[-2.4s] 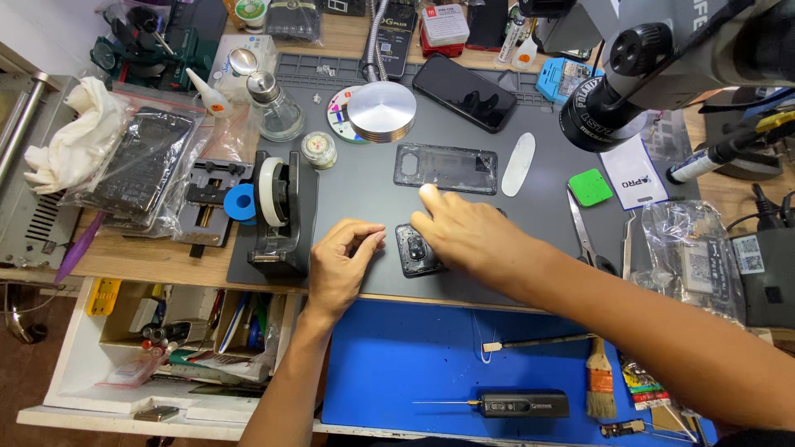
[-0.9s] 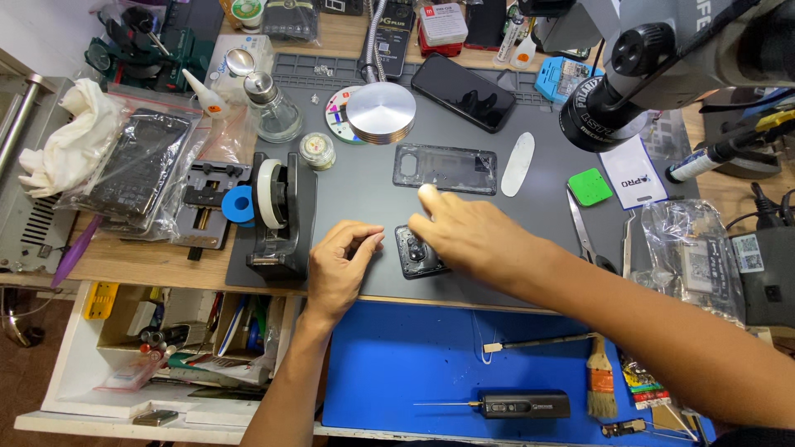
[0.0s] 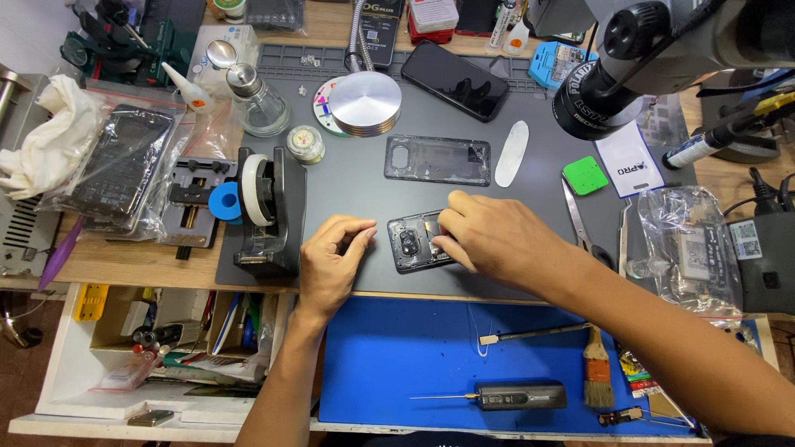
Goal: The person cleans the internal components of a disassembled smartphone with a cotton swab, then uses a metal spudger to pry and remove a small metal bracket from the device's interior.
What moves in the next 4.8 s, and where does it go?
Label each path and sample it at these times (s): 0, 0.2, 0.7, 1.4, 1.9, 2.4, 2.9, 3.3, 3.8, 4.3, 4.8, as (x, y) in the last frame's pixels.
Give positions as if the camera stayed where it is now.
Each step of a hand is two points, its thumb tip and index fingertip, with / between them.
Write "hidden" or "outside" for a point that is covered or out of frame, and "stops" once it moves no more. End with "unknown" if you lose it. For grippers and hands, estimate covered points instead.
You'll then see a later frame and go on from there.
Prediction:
small gray screwdriver: hidden hidden hidden hidden hidden hidden hidden hidden (456, 233) (522, 227) (517, 231)
left hand: (371, 228)/(375, 223) (371, 228)/(375, 223) (371, 228)/(375, 224) (372, 229)/(376, 225) (371, 229)/(375, 224) (371, 229)/(375, 224) (371, 229)/(375, 224) (372, 229)/(376, 225) (373, 230)/(377, 225) (431, 186)/(426, 182) (426, 188)/(427, 183)
right hand: (441, 236)/(457, 235) (440, 240)/(456, 237) (441, 239)/(457, 237) (443, 239)/(458, 235) (438, 249)/(456, 245) (444, 246)/(457, 244) (440, 259)/(453, 254) (445, 250)/(458, 238) (463, 239)/(458, 230) (534, 230)/(527, 214) (535, 230)/(522, 222)

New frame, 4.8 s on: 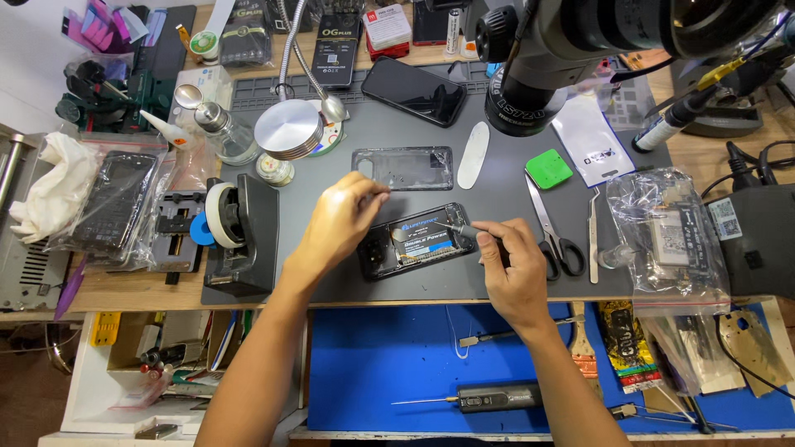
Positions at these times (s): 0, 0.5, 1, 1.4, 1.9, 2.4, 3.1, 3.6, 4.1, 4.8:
small gray screwdriver: (475, 232) (472, 239) (472, 240) (515, 239) (521, 232) stops
curved metal tweezers: (594, 236) (594, 236) (594, 236) (594, 236) (588, 209) (582, 182) (420, 265) (411, 264) (406, 266) (399, 268)
left hand: (384, 198)/(386, 194) (395, 270)/(388, 267) (398, 266)/(393, 267) (397, 269)/(395, 266) (390, 277)/(367, 234) (392, 279)/(365, 231) (390, 279)/(366, 234) (389, 280)/(366, 235) (389, 279)/(366, 236) (388, 278)/(383, 260)
right hand: (486, 231)/(476, 223) (482, 234)/(473, 229) (484, 236)/(473, 231) (524, 245)/(529, 238) (570, 207)/(589, 212) (586, 200)/(593, 188) (424, 267)/(418, 264) (424, 264)/(421, 265) (411, 271)/(413, 268) (406, 267)/(402, 266)

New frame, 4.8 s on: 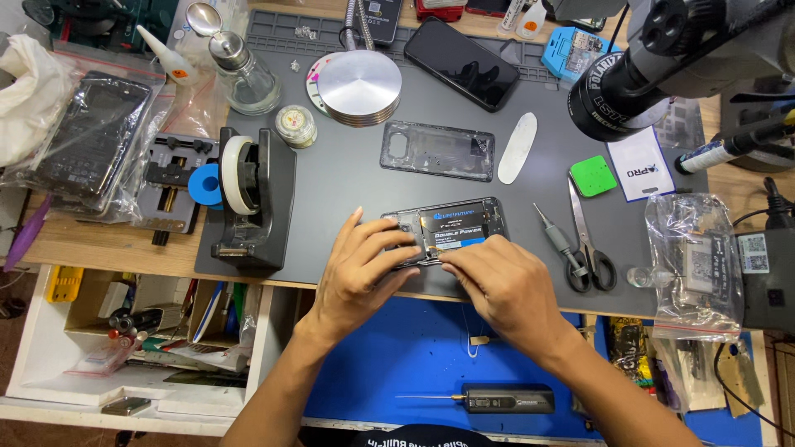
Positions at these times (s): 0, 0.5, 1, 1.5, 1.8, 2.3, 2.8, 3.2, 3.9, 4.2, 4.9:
curved metal tweezers: (440, 262) hidden hidden hidden hidden (484, 200) (484, 195) (481, 193) stops
left hand: (419, 269)/(419, 250) (389, 248)/(394, 249) (399, 247)/(406, 240) (409, 251)/(412, 247) (411, 252)/(413, 248) (410, 253)/(410, 249) stops
right hand: (449, 262)/(442, 260) (454, 230)/(453, 231) (441, 205)/(447, 210) (438, 202)/(444, 209) (435, 210)/(442, 217) (434, 210)/(439, 209) (439, 205)/(438, 210) (437, 206)/(443, 214) (434, 211)/(445, 219) (429, 208)/(437, 213) (434, 205)/(435, 213)

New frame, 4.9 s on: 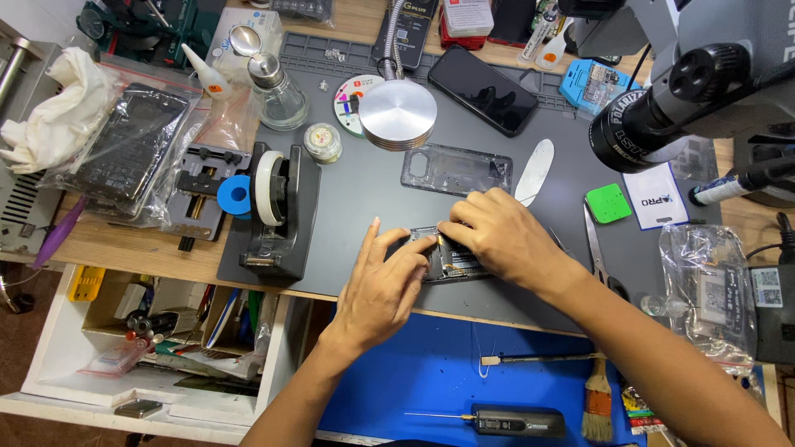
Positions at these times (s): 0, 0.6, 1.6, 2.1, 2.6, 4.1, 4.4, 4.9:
curved metal tweezers: (496, 214) (497, 216) (474, 212) (462, 209) (440, 210) (461, 219) (478, 233) (507, 257)
left hand: (424, 269)/(425, 269) (399, 246)/(406, 239) (380, 237)/(385, 232) (377, 234)/(382, 232) (379, 236)/(383, 236) (388, 241)/(390, 240) (389, 241)/(392, 237) (392, 243)/(397, 240)
right hand: (453, 225)/(453, 232) (453, 229)/(450, 231) (430, 227)/(433, 226) (422, 221)/(430, 228) (406, 230)/(417, 233) (418, 227)/(425, 234) (414, 229)/(420, 226) (426, 228)/(428, 227)

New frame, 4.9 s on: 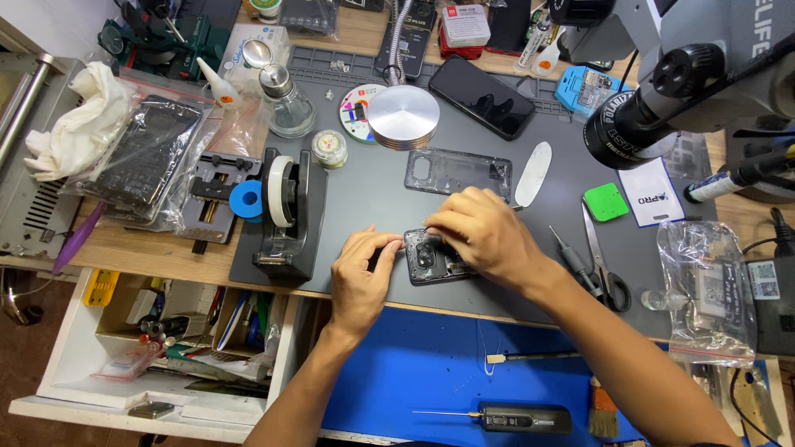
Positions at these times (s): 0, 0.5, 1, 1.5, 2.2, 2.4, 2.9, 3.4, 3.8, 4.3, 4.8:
opened black smartphone: (461, 252) (461, 252) (461, 252) (462, 248) (458, 251) (460, 255) (456, 255) (456, 255) (452, 257) (446, 231) (439, 248)
curved metal tweezers: (505, 252) (530, 274) (535, 275) (537, 279) (548, 243) (539, 243) (562, 249) stops
left hand: (397, 242)/(402, 239) (423, 200)/(418, 200) (441, 180)/(435, 179) (439, 253)/(444, 234) (438, 302)/(442, 258) (425, 318)/(439, 266) (415, 308)/(438, 262) (412, 313)/(438, 265) (434, 322)/(437, 240) (423, 257)/(407, 187) (388, 196)/(431, 179)
right hand: (430, 227)/(432, 226) (526, 272)/(516, 261) (530, 273)/(524, 260) (530, 273)/(524, 263) (544, 235)/(547, 236) (535, 239)/(537, 231) (506, 261)/(501, 247) (463, 291)/(463, 278) (485, 230)/(487, 207) (451, 281)/(463, 213) (439, 288)/(465, 239)

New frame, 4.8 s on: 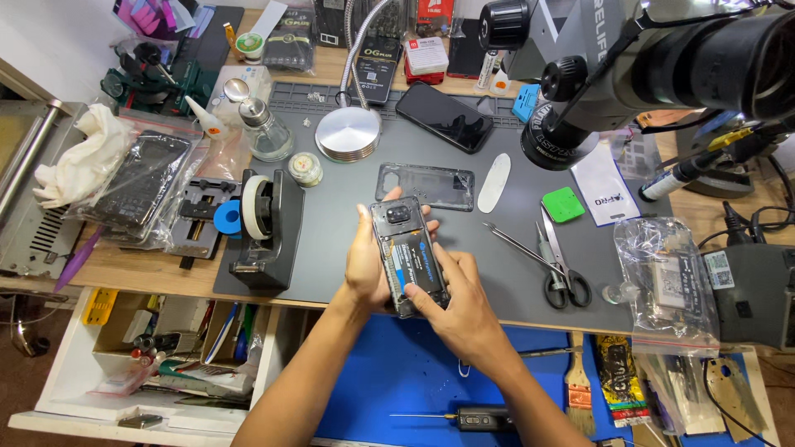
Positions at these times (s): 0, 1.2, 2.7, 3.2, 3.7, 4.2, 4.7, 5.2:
opened black smartphone: (411, 256) (413, 275) stops
left hand: (358, 208)/(400, 192) (386, 218)/(421, 214) (386, 227)/(424, 216) (386, 226)/(425, 215) (380, 224)/(424, 211) (399, 210)/(437, 212) (381, 221)/(424, 212) (378, 224)/(421, 213)
right hand: (406, 290)/(431, 245) (420, 249)/(413, 233) (414, 256)/(410, 235) (420, 251)/(411, 233) (412, 243)/(404, 223) (409, 250)/(412, 236) (412, 256)/(408, 242) (412, 257)/(419, 247)

